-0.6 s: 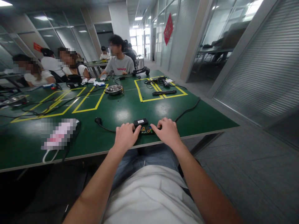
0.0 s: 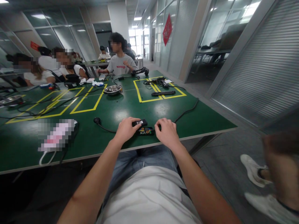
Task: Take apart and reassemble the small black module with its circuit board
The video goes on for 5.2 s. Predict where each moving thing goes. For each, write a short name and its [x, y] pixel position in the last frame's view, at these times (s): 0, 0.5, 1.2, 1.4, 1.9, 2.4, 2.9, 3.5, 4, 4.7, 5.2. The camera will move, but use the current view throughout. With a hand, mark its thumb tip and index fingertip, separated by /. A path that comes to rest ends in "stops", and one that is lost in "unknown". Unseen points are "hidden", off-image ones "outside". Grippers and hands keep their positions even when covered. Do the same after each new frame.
black module cover with white label: [140, 123] [145, 129] [144, 128] [141, 123] [141, 123] [141, 123] [141, 122] [145, 129] [139, 119] [141, 123] [141, 123]
left hand: [140, 124]/[141, 121] [145, 132]/[149, 128] [143, 133]/[148, 128] [139, 127]/[142, 122] [136, 126]/[132, 130] [137, 125]/[131, 134] [137, 123]/[140, 122] [143, 132]/[147, 129] [138, 123]/[140, 120] [138, 126]/[132, 133] [138, 125]/[134, 128]
right hand: [156, 125]/[155, 128] [156, 125]/[154, 127] [154, 125]/[154, 129] [154, 125]/[153, 129] [149, 127]/[155, 131] [149, 126]/[155, 131] [156, 125]/[155, 128] [155, 125]/[155, 129] [154, 125]/[155, 129] [149, 126]/[155, 131] [152, 124]/[155, 129]

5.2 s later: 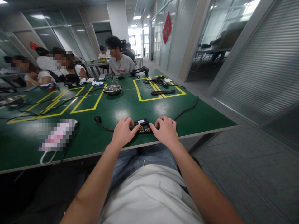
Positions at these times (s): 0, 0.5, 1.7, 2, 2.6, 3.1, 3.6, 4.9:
left hand: [138, 124]/[134, 127] [140, 122]/[141, 119] [138, 125]/[133, 129] [137, 124]/[132, 131] [136, 123]/[135, 120] [144, 127]/[146, 122] [143, 127]/[146, 124] [137, 123]/[137, 122]

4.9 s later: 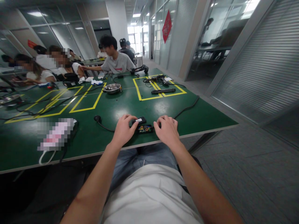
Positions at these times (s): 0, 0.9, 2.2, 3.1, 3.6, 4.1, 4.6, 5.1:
black module cover with white label: [139, 121] [144, 126] [138, 121] [144, 127] [144, 127] [143, 127] [143, 127] [138, 120]
left hand: [137, 122]/[137, 121] [142, 130]/[147, 128] [138, 124]/[133, 127] [145, 129]/[149, 127] [145, 130]/[148, 126] [144, 131]/[147, 125] [143, 131]/[146, 124] [137, 124]/[139, 120]

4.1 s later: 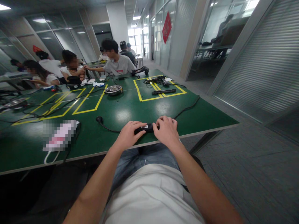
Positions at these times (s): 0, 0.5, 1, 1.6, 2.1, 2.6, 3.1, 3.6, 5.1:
black module cover with white label: [144, 128] [144, 128] [139, 121] [139, 123] [138, 123] [138, 123] [139, 125] [138, 123] [145, 128]
left hand: [144, 131]/[147, 126] [144, 131]/[146, 125] [138, 125]/[140, 121] [136, 125]/[134, 127] [139, 127]/[134, 133] [139, 127]/[134, 131] [135, 121]/[139, 118] [137, 125]/[140, 125] [146, 132]/[149, 125]

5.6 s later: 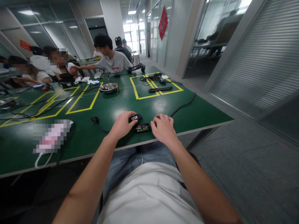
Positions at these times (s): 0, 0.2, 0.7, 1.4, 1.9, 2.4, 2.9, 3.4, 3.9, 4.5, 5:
black module cover with white label: [135, 118] [134, 121] [135, 120] [135, 120] [136, 118] [142, 127] [136, 120] [135, 120] [135, 120] [135, 119] [142, 127]
left hand: [136, 121]/[137, 116] [135, 121]/[136, 119] [136, 123]/[131, 132] [136, 125]/[130, 130] [135, 122]/[137, 116] [141, 131]/[144, 125] [133, 122]/[133, 121] [135, 124]/[130, 132] [136, 125]/[130, 133] [137, 122]/[138, 118] [143, 130]/[146, 126]

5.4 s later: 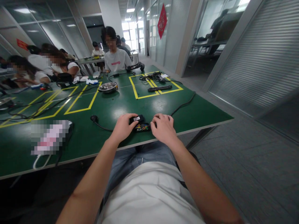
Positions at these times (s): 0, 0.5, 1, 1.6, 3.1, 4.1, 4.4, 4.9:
black module cover with white label: [137, 119] [136, 121] [136, 121] [141, 126] [137, 120] [139, 119] [140, 126] [137, 120]
left hand: [136, 121]/[138, 117] [136, 124]/[129, 132] [135, 124]/[129, 127] [141, 127]/[144, 123] [136, 125]/[130, 132] [139, 122]/[141, 119] [140, 130]/[144, 127] [135, 122]/[137, 119]
right hand: [152, 122]/[151, 126] [146, 123]/[152, 127] [147, 123]/[152, 127] [153, 122]/[152, 125] [145, 123]/[152, 127] [152, 122]/[153, 126] [152, 122]/[152, 126] [149, 121]/[152, 127]

